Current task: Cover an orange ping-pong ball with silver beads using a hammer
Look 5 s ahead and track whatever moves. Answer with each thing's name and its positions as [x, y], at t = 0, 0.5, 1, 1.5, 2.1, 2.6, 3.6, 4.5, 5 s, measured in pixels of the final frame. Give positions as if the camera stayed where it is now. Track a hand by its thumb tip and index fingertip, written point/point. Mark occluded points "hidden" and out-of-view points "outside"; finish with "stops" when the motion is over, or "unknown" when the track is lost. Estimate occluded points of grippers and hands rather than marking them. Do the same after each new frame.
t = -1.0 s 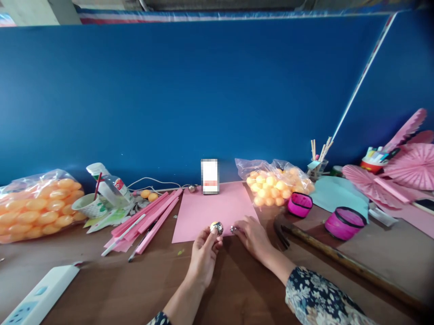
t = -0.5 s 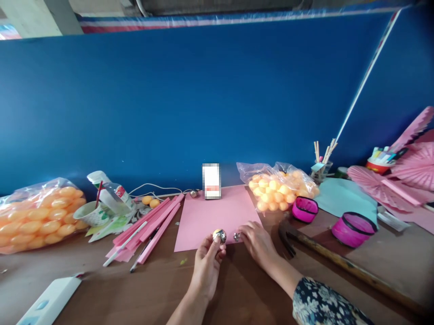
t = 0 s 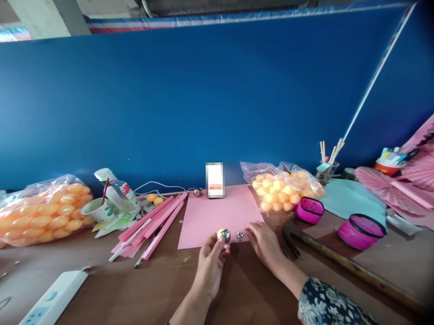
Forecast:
orange ping-pong ball with silver studs: [224, 236] [225, 235] [226, 236] [226, 235] [227, 235] [230, 236] stops
left hand: [224, 238]/[224, 232] [225, 239]/[223, 228] [225, 238]/[223, 229] [224, 239]/[222, 229] [226, 240]/[222, 228] [230, 243]/[226, 227] stops
right hand: [248, 230]/[246, 234] [249, 227]/[248, 229] [251, 226]/[249, 226] [248, 229]/[245, 228] [243, 234]/[244, 237] [242, 237]/[242, 239] [240, 238]/[239, 240] [239, 241]/[238, 244] [238, 242]/[237, 245]

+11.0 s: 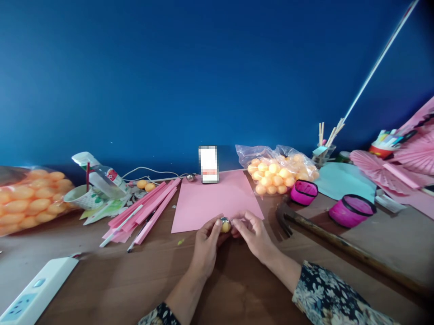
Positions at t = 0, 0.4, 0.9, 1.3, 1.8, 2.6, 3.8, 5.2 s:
left hand: [219, 222]/[223, 215] [219, 220]/[223, 215] [213, 220]/[220, 213] [216, 222]/[219, 214] [213, 221]/[219, 217] [214, 220]/[220, 215] [224, 225]/[222, 215] [231, 230]/[225, 212]
right hand: [233, 220]/[233, 220] [233, 222]/[232, 222] [245, 220]/[242, 219] [258, 221]/[254, 218] [248, 218]/[243, 218] [244, 217]/[243, 218] [246, 217]/[243, 218] [241, 223]/[238, 225]

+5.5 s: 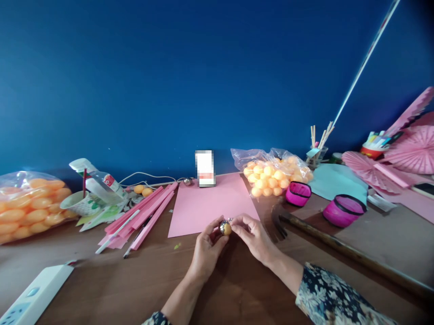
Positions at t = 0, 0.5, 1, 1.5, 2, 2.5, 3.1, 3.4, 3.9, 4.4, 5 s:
left hand: [229, 236]/[223, 217] [229, 236]/[225, 219] [229, 234]/[225, 222] [230, 234]/[227, 226] [230, 235]/[227, 225] [229, 234]/[225, 225] [229, 233]/[225, 221] stops

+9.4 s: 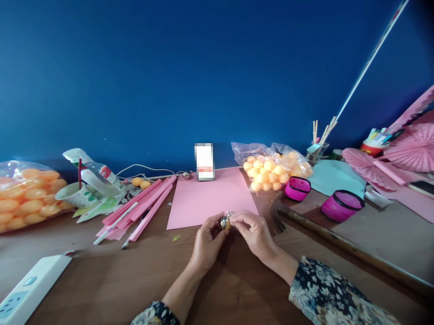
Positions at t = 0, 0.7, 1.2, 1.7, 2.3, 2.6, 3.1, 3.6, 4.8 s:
wooden-handled claw hammer: [338, 241] [338, 241] [338, 241] [338, 241] [338, 241] [338, 241] [338, 241] [338, 241] [275, 266]
left hand: [228, 230]/[225, 213] [227, 231]/[225, 214] [228, 231]/[226, 215] [228, 231]/[226, 215] [227, 227]/[222, 210] [221, 224]/[221, 212] [220, 223]/[220, 215] [214, 220]/[218, 209] [222, 226]/[220, 216]
right hand: [234, 222]/[231, 223] [235, 222]/[230, 223] [236, 222]/[230, 223] [235, 222]/[229, 224] [237, 221]/[232, 208] [231, 227]/[225, 217] [228, 232]/[224, 220] [302, 231]/[295, 216] [271, 249]/[263, 257]

